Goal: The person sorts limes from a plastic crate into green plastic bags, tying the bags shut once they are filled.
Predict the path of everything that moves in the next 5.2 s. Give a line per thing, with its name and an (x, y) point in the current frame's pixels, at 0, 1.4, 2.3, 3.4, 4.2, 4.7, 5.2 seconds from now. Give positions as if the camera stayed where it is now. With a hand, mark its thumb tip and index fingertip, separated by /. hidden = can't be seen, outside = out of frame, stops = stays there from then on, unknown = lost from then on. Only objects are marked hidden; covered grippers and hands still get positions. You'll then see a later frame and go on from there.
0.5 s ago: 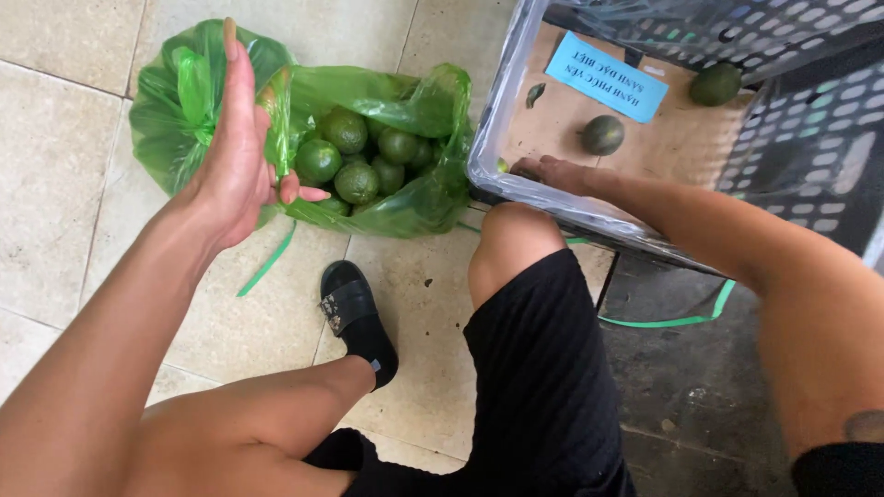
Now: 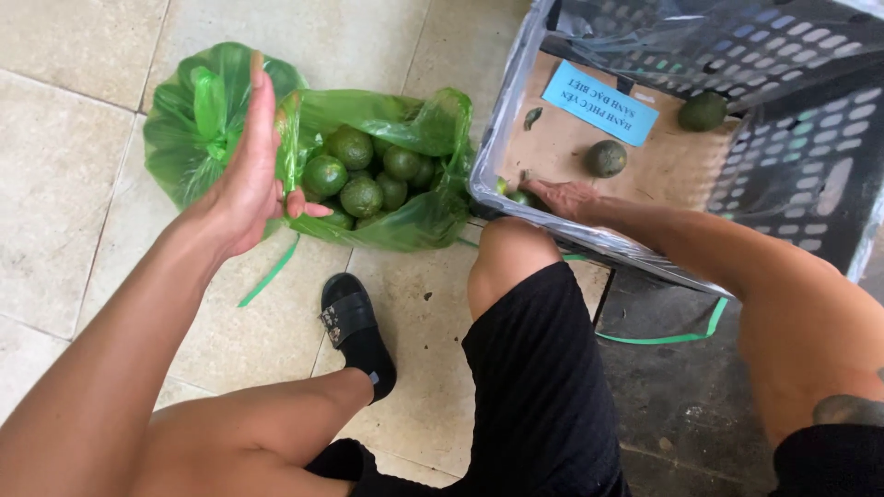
open green plastic bag of limes: (373, 168) (367, 165) (389, 154) (368, 179) (357, 187) (365, 184) (361, 214)
dull grey-green lime: (605, 159) (605, 159) (597, 131) (367, 166) stops
dark green lime: (702, 112) (702, 112) (619, 120) (318, 125) (318, 125) hidden hidden
left hand: (254, 71)/(260, 77) (231, 78)/(257, 90) (262, 84)/(336, 118) (245, 99)/(260, 93) (246, 104)/(270, 93) (281, 213)/(281, 203) (296, 276)/(288, 284)
right hand: (531, 205)/(520, 188) (547, 52)/(552, 38) (573, 167)/(596, 109) (534, 47)/(526, 54) (540, 72)/(541, 23) (381, 162)/(369, 116) (397, 185)/(429, 152)

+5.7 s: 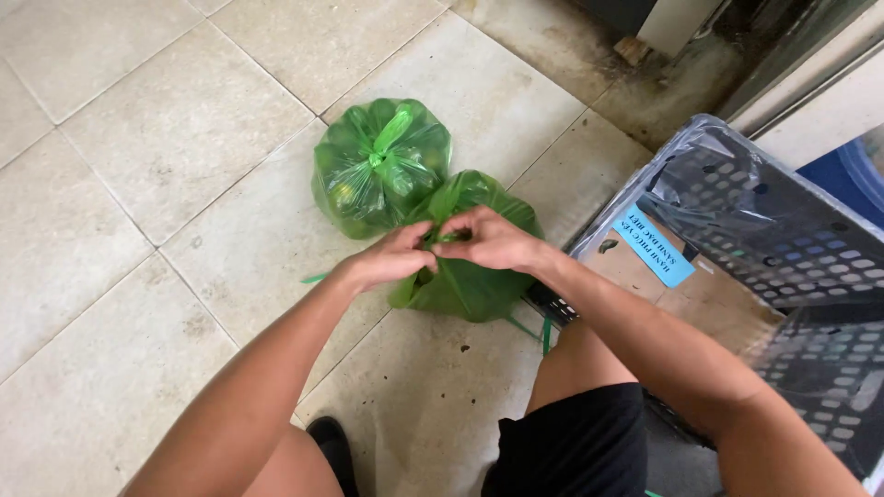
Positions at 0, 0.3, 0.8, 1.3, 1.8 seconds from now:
open green plastic bag of limes: (470, 255) (427, 284) (234, 292) (147, 201) (119, 223)
left hand: (439, 258)/(441, 227) (413, 261)/(416, 248) (250, 205)/(242, 219) (80, 174)/(79, 174) outside/(19, 225)
right hand: (441, 251)/(443, 248) (378, 231)/(393, 238) (347, 173)/(345, 151) (370, 165)/(361, 144) (348, 134)/(357, 131)

